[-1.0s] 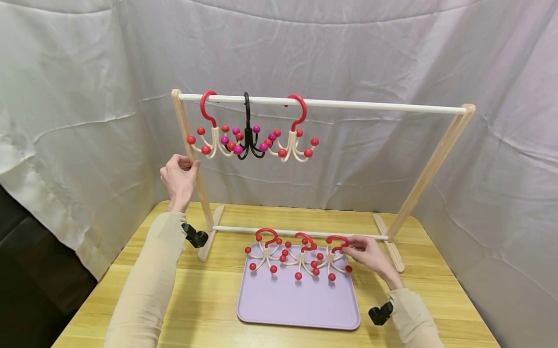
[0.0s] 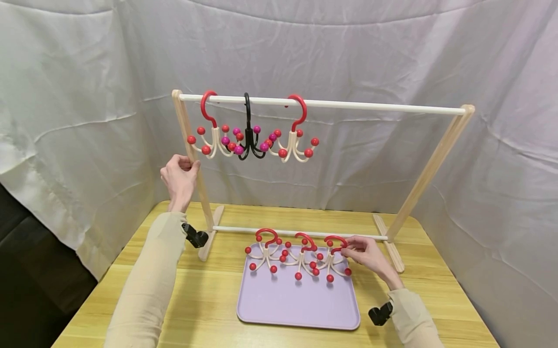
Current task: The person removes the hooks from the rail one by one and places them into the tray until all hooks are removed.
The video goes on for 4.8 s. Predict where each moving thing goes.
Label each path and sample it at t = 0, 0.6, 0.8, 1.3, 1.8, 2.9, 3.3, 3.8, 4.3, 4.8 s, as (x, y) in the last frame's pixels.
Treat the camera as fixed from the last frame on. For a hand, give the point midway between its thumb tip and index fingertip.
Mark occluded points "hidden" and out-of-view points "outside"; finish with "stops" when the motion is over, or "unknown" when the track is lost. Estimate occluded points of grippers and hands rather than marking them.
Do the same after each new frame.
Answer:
right hand: (344, 248) (344, 246) (344, 242) (342, 223) (336, 198) (325, 145) (313, 130) (304, 122) stops

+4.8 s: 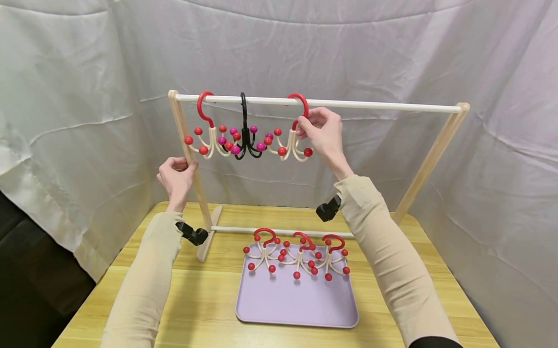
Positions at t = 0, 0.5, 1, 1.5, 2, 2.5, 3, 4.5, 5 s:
red and cream multi-prong hook: (293, 135) (300, 133) (301, 130) (306, 144) (304, 178) (292, 214) (278, 251) (261, 283) (261, 284)
right hand: (302, 119) (312, 117) (316, 117) (321, 132) (318, 166) (305, 204) (288, 242) (267, 278) (268, 278)

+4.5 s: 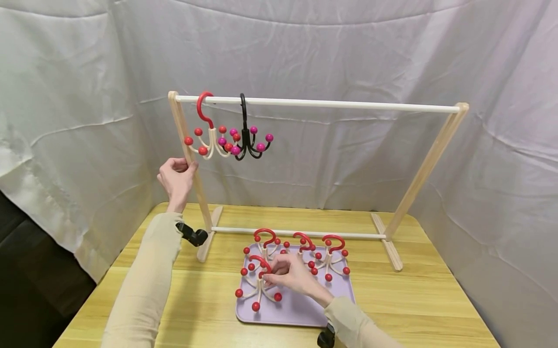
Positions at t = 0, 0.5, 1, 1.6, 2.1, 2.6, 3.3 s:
right hand: (268, 278) (268, 279) (268, 279) (265, 275) (265, 258) (272, 215) (268, 150)

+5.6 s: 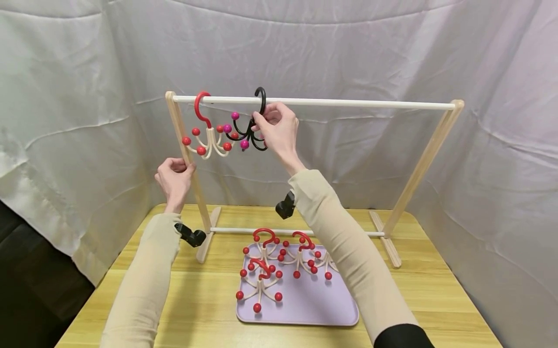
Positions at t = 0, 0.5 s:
black hook with magenta balls: (250, 127) (262, 134)
right hand: (260, 114) (274, 127)

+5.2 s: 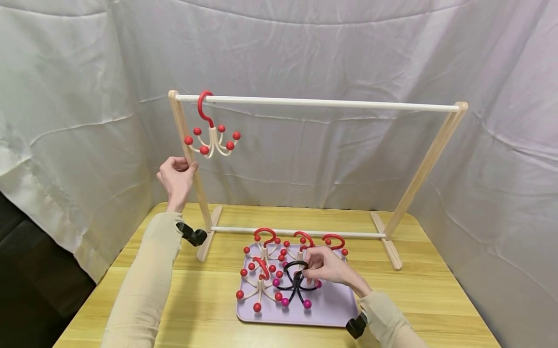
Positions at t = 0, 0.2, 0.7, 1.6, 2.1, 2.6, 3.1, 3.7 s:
right hand: (307, 273) (306, 272) (306, 272) (303, 261) (298, 243) (289, 213) (273, 178) (238, 144)

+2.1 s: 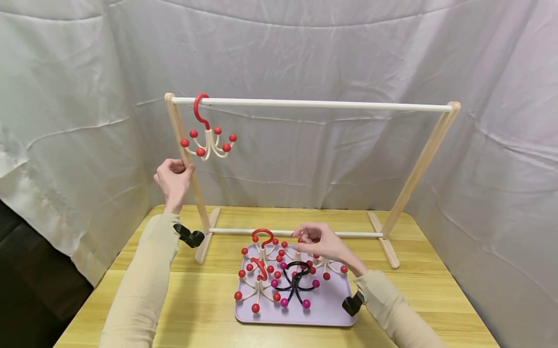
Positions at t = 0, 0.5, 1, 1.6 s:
right hand: (295, 243) (286, 213) (269, 179) (234, 145)

